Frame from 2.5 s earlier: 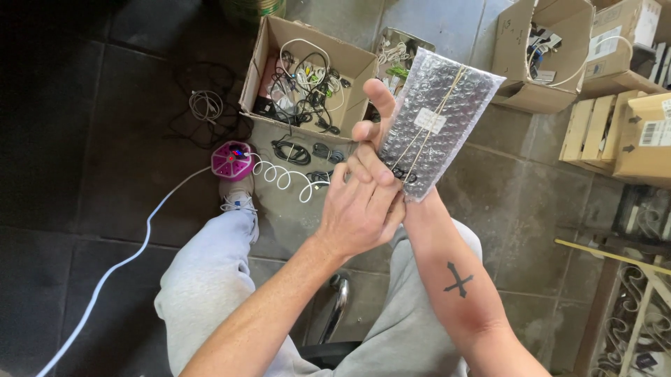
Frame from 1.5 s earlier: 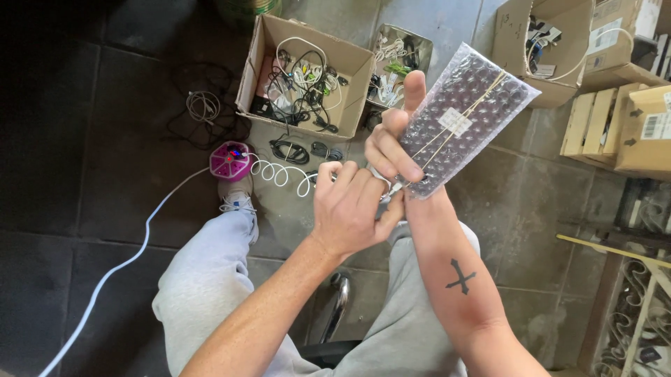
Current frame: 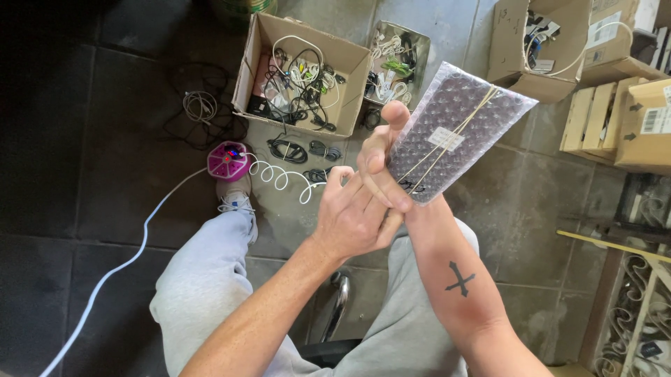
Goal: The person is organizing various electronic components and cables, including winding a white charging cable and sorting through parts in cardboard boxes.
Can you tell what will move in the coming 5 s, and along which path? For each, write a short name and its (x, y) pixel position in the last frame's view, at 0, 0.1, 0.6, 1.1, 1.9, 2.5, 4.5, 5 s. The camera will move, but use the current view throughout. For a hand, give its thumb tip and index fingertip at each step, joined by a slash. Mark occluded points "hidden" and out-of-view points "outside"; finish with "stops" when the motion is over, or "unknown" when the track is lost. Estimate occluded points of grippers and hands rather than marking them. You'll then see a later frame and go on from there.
bubble-wrapped phone: (453, 132) (453, 132) (452, 132) (451, 132) (450, 133) (384, 77) hidden outside
white charging cable: (302, 185) (302, 185) (302, 186) (301, 186) (301, 187) (281, 173) (260, 186) (295, 168)
left hand: (392, 199)/(391, 195) (391, 199)/(391, 196) (392, 200)/(391, 195) (392, 198)/(390, 196) (394, 198)/(390, 198) (361, 156)/(356, 167) (374, 161)/(373, 183) (397, 163)/(400, 164)
right hand: (425, 140)/(396, 99) (425, 139)/(395, 98) (424, 138)/(394, 96) (419, 135)/(392, 95) (419, 132)/(392, 97) (388, 92)/(380, 70) unknown

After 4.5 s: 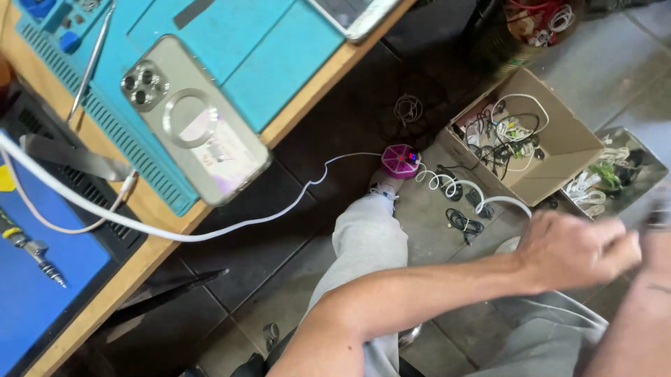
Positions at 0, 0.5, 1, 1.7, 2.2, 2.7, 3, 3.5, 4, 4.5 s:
bubble-wrapped phone: hidden (434, 89) (365, 86) (285, 82) stops
white charging cable: (477, 194) (472, 199) (462, 216) (450, 237) (425, 241) (445, 214) (533, 197) (601, 203) (584, 217) (569, 207)
left hand: (628, 239)/(599, 257) (591, 257)/(589, 259) (618, 332)/(616, 335) (432, 290)/(432, 295) (503, 298)/(495, 306) (489, 276)/(478, 282) (541, 155)/(545, 171) (578, 173)/(580, 172) (556, 254)/(623, 172) (559, 223)/(568, 189)

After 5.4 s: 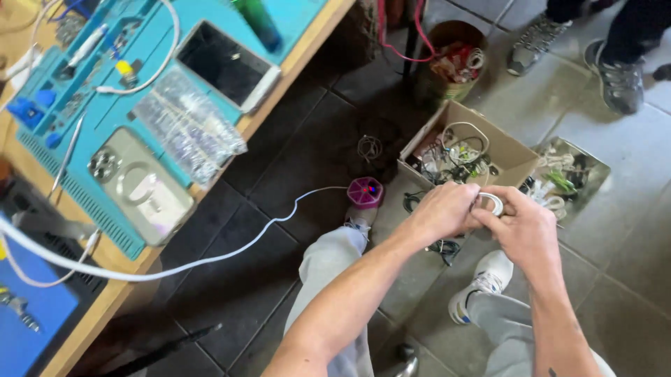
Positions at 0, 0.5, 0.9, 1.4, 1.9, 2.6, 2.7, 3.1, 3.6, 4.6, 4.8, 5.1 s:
white charging cable: (489, 203) (475, 207) (482, 214) (498, 208) (500, 213) (492, 191) (490, 186) (485, 173) (472, 142) (517, 176) (502, 196) (512, 195)
left hand: (484, 217)/(476, 204) (484, 236)/(480, 205) (491, 247)/(470, 236) (497, 233)/(486, 224) (497, 238)/(487, 242) (505, 225)/(513, 203) (500, 211)/(501, 202) (500, 185)/(468, 200) (481, 153)/(457, 168) (527, 193)/(517, 191) (507, 208)/(497, 200) (510, 214)/(518, 189)
right hand: (476, 213)/(483, 193) (478, 192)/(480, 197) (478, 210)/(480, 216) (487, 200)/(491, 188) (501, 196)/(489, 186) (489, 195)/(464, 176) (478, 171)/(461, 158) outside outside unknown

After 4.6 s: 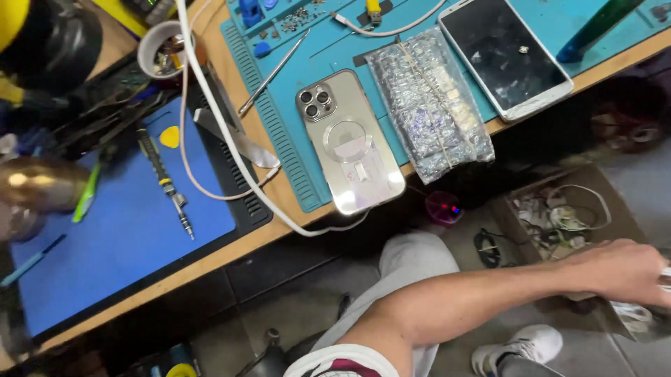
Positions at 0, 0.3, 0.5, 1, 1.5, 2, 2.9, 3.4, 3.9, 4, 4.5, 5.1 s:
white charging cable: (665, 279) (620, 285) (628, 287) (621, 293) (634, 298) (642, 302) (637, 300) (639, 310) (644, 316) (646, 315) (654, 314) (649, 305)
left hand: outside/(650, 291) (619, 299)/(610, 286) (617, 306)/(636, 285) (627, 309)/(641, 303) (639, 324)/(630, 304) (640, 332)/(634, 299) (648, 326)/(605, 310) (630, 329)/(610, 316) (652, 345)/(632, 317) (661, 345)/(627, 315) outside (666, 281)/(649, 300)

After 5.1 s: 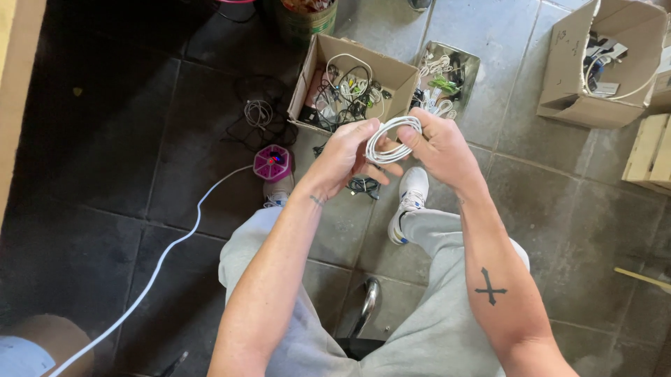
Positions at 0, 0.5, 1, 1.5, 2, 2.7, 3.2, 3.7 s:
white charging cable: (393, 140) (417, 135) (387, 144) (390, 150) (397, 154) (363, 116) (346, 106) (343, 103)
left hand: (379, 119)/(386, 141) (372, 115)/(374, 138) (409, 162)/(403, 154) (412, 169)/(406, 172) (415, 173)/(407, 163) (359, 123)/(360, 141) (350, 115)/(349, 140) (356, 106)/(352, 141)
right hand: (401, 127)/(406, 140) (421, 121)/(415, 128) (388, 149)/(390, 135) (393, 149)/(394, 159) (388, 145)/(395, 145) outside unknown

